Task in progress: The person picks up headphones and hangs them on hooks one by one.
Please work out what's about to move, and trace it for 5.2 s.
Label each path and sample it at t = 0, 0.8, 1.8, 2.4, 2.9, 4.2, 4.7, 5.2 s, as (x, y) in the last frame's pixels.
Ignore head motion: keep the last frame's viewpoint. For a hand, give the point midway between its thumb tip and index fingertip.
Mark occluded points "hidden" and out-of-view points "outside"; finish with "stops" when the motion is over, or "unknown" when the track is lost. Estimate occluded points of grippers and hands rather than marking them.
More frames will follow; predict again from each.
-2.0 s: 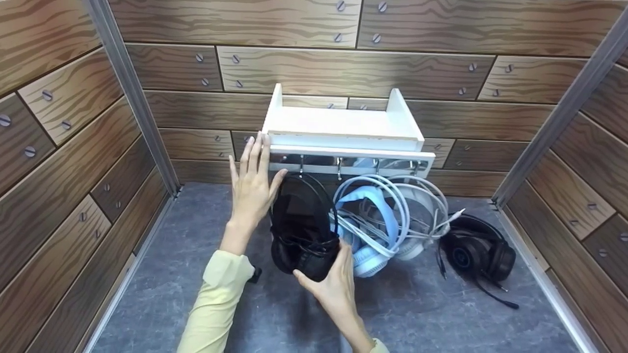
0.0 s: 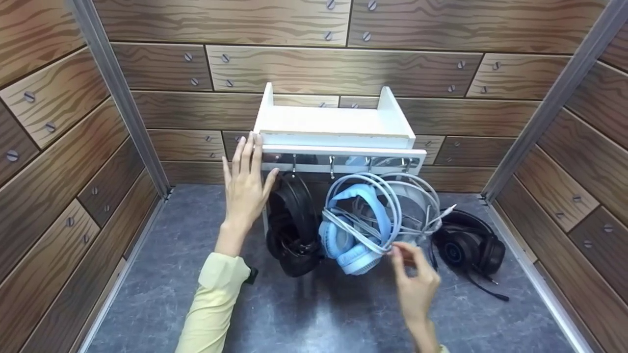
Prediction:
black headphones: (468, 244) (468, 244) (464, 243) (462, 246) (455, 255) hidden (456, 267) (453, 270)
right hand: (403, 249) (482, 235) (496, 245) (491, 253) (486, 263) unknown

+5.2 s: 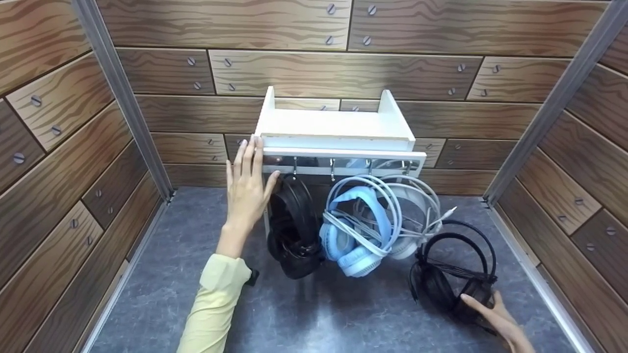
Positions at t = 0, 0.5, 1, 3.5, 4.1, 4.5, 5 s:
black headphones: (454, 273) (456, 276) (469, 282) hidden (327, 264) (308, 258) (287, 261)

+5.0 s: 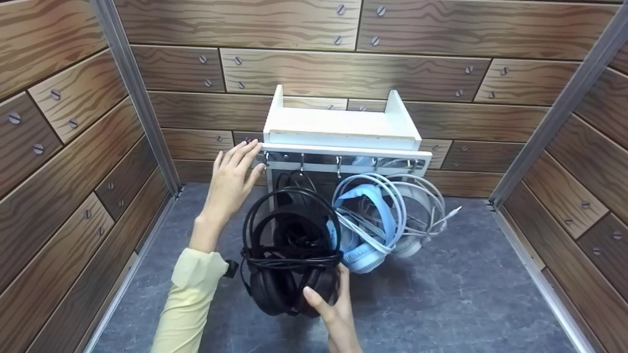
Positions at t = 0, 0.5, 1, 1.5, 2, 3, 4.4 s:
black headphones: (292, 255) (278, 248) (271, 238) (264, 225) (253, 225) stops
right hand: (327, 275) (310, 272) (298, 260) (290, 246) (277, 246) (275, 246) (321, 250)

